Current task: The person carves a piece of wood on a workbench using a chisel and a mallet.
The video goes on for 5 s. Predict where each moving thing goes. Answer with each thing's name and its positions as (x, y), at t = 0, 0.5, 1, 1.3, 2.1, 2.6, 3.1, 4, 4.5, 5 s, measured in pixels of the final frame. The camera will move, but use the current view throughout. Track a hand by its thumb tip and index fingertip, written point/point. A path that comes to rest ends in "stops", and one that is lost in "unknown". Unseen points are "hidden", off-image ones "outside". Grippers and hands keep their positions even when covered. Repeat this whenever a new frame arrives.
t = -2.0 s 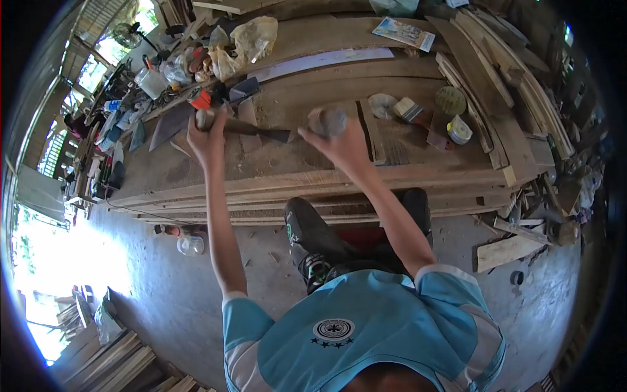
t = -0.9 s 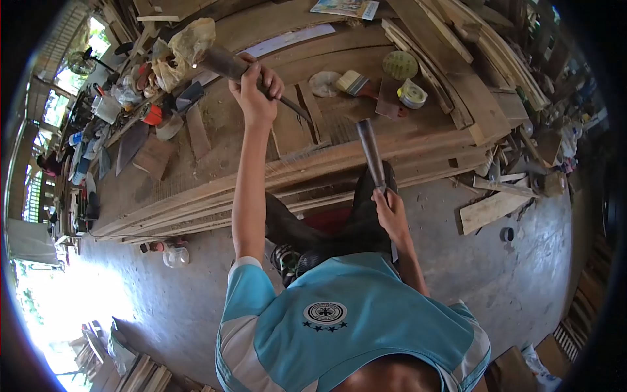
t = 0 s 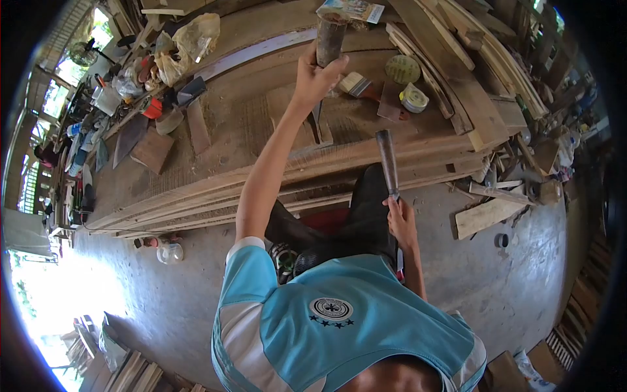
wide chisel with a thick, battered handle: (327, 54) (322, 62) (329, 65) (289, 32) (299, 35) (308, 37) (300, 38) (281, 47) (251, 49) (279, 45)
long metal-handled chisel serving as a mallet: (393, 188) (530, 108) (555, 121) (540, 186) (492, 68) (452, 70) (393, 68) (510, 69) (387, 198) (391, 200)
left hand: (345, 58)/(339, 59) (338, 64)/(331, 63) (341, 72)/(338, 70) (308, 36)/(301, 41) (315, 39)/(305, 44) (323, 43)/(314, 45) (316, 42)/(305, 44) (299, 50)/(293, 53) (270, 45)/(267, 46) (295, 44)/(290, 48)
right hand: (392, 198)/(387, 208) (585, 90)/(546, 99) unknown

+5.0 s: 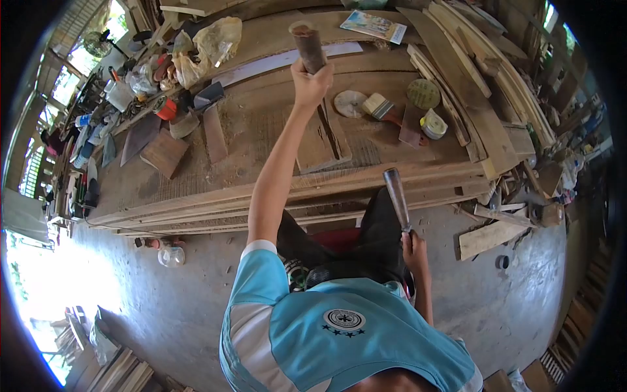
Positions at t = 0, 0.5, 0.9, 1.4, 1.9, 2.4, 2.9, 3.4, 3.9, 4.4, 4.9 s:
wide chisel with a thick, battered handle: (313, 62) (324, 58) (317, 59) (326, 56) (352, 51) (320, 38) (324, 43) (316, 56) (330, 54) (317, 69) (343, 86)
long metal-handled chisel serving as a mallet: (406, 223) (396, 201) (483, 60) (431, 156) (404, 194) (383, 223) stops
left hand: (330, 63)/(325, 67) (340, 62)/(330, 68) (333, 63)/(324, 68) (339, 60)/(327, 69) (361, 64)/(353, 66) (334, 43)/(327, 49) (338, 51)/(328, 56) (334, 60)/(325, 65) (343, 61)/(335, 62) (337, 69)/(330, 80) (363, 90)/(355, 97)
right hand: (405, 234)/(406, 237) (396, 214)/(394, 221) outside unknown

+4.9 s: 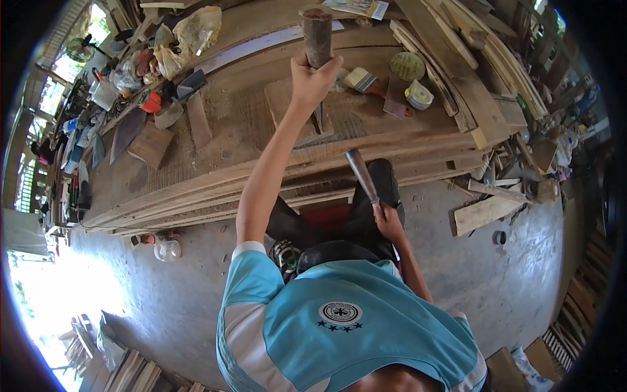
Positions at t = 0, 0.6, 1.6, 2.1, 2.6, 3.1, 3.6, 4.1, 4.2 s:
wide chisel with a thick, battered handle: (318, 56) (363, 63) (375, 88) (292, 38) (280, 40) (291, 44) (297, 42) stops
long metal-handled chisel serving as a mallet: (373, 197) (392, 193) (542, 156) (579, 178) (575, 146) (505, 85) outside (529, 51) outside
grooved wooden block: (301, 115) (296, 107) (285, 107) (290, 118) (286, 113) stops
left hand: (339, 59)/(331, 66) (374, 74)/(369, 66) (377, 99)/(373, 87) (315, 44)/(307, 50) (298, 39)/(291, 47) (309, 44)/(298, 50) (314, 43)/(305, 47) (314, 45)/(303, 52) (314, 46)/(303, 52)
right hand: (375, 205)/(377, 213) (393, 201)/(389, 209) (569, 100)/(546, 121) (595, 158)/(574, 163) (579, 148)/(552, 149) (503, 99)/(479, 113) unknown

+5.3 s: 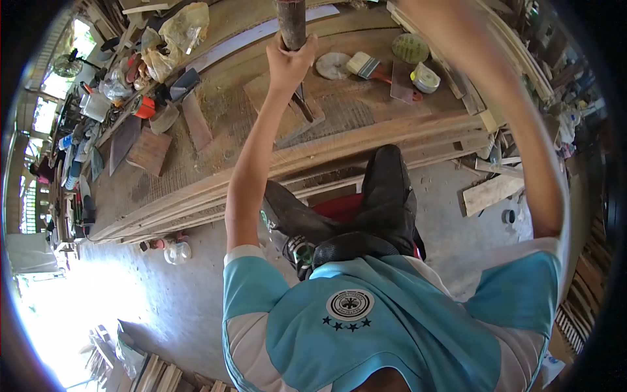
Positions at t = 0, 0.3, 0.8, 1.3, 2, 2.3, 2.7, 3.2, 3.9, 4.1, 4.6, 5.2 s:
wide chisel with a thick, battered handle: (293, 38) (306, 38) (356, 37) (251, 44) (293, 48) (287, 42) (295, 52) (279, 62) (286, 50) stops
long metal-handled chisel serving as a mallet: (436, 95) (421, 112) (381, 185) (375, 192) (376, 192) (376, 192) (375, 191) (374, 191) (374, 193) (378, 195) hidden hidden
grooved wooden block: (288, 110) (288, 110) (285, 103) (282, 105) (275, 105) stops
left hand: (314, 37)/(310, 48) (327, 41)/(319, 44) (367, 60)/(359, 56) (278, 41)/(270, 43) (312, 48)/(301, 56) (308, 48)/(297, 56) (315, 55)/(305, 64) (302, 59)/(292, 65) (308, 51)/(300, 49) (307, 53)/(300, 53) (301, 51)/(292, 58) (303, 53)/(290, 63)
right hand: (379, 3)/(413, 36) (425, 126)/(429, 150) (384, 194)/(388, 205) (379, 201)/(386, 206) (380, 200)/(387, 205) (379, 201)/(385, 204) (380, 200)/(386, 204) (379, 201)/(385, 203) (378, 202)/(385, 206) (383, 205)/(388, 215) unknown

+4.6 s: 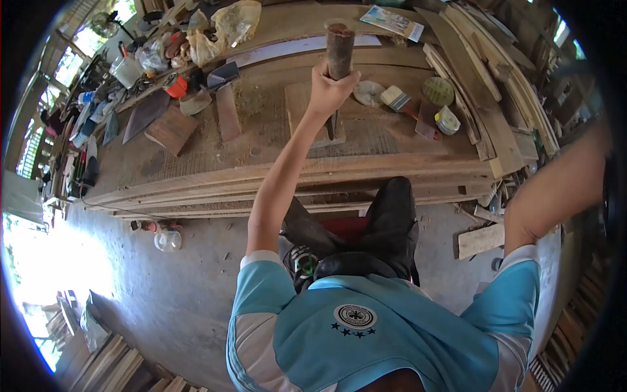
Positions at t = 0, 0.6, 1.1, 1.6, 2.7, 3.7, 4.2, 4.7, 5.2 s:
wide chisel with a thick, battered handle: (339, 68) (340, 69) (341, 66) (373, 69) (300, 58) (339, 79) (362, 82) (367, 88) (408, 103)
long metal-handled chisel serving as a mallet: hidden hidden (526, 50) (418, 169) (413, 213) (451, 144) (424, 73) (438, 98) (433, 208)
left hand: (357, 73)/(348, 77) (358, 75)/(344, 81) (358, 73)/(349, 78) (382, 80)/(373, 82) (324, 59)/(321, 58) (358, 84)/(347, 87) (369, 94)/(360, 94) (376, 95)/(365, 98) (410, 116)/(403, 112)

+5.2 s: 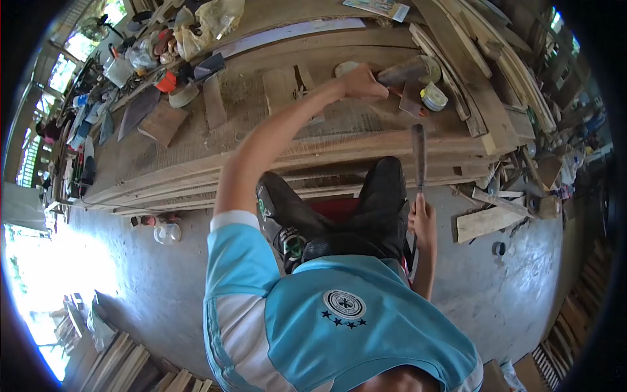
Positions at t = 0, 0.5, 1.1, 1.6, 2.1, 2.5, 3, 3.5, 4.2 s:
wide chisel with a thick, battered handle: (386, 77) (309, 30) (300, 46) (303, 46) (331, 49) (338, 49) (356, 53) (381, 113) (277, 36)
long metal-handled chisel serving as a mallet: (420, 184) (429, 185) (416, 187) (505, 17) (430, 7) (423, 62) (379, 188) (366, 194) (364, 192)
left hand: (388, 90)/(382, 87) (329, 37)/(322, 43) (319, 49)/(313, 49) (321, 48)/(313, 51) (341, 59)/(329, 62) (346, 58)/(337, 59) (362, 66)/(358, 59) (375, 120)/(383, 106) (298, 36)/(293, 39)
right hand: (421, 193)/(415, 211) (431, 194)/(424, 211) (418, 195)/(413, 213) (499, 30)/(481, 57) (436, 18)/(457, 63) (423, 73)/(423, 106) (383, 198)/(383, 208) (369, 204)/(375, 210) (368, 204)/(375, 210)

